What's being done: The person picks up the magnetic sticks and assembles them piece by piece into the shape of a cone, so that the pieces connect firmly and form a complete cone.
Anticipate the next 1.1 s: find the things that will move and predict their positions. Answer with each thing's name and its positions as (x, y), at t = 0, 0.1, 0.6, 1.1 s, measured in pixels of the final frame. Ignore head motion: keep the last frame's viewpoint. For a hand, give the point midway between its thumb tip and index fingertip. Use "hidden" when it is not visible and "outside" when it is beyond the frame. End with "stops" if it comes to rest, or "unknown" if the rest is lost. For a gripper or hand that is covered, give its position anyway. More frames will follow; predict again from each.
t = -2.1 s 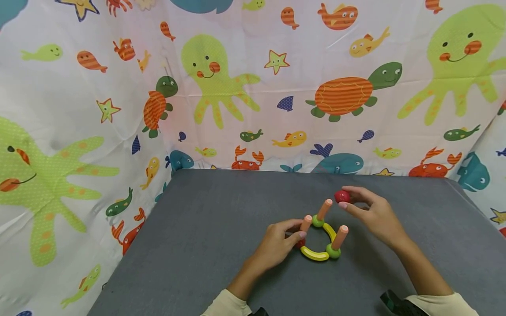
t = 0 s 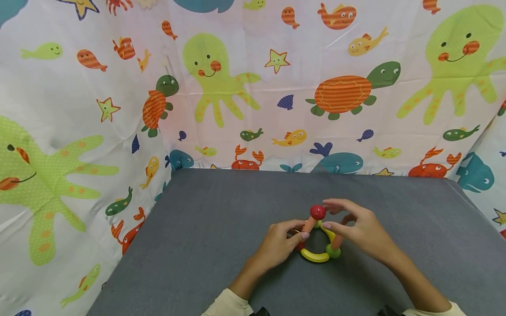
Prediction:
peach magnetic stick: (338, 241) (338, 241) (339, 238) (337, 230)
right hand: (323, 212) (328, 215) (337, 237) (333, 233)

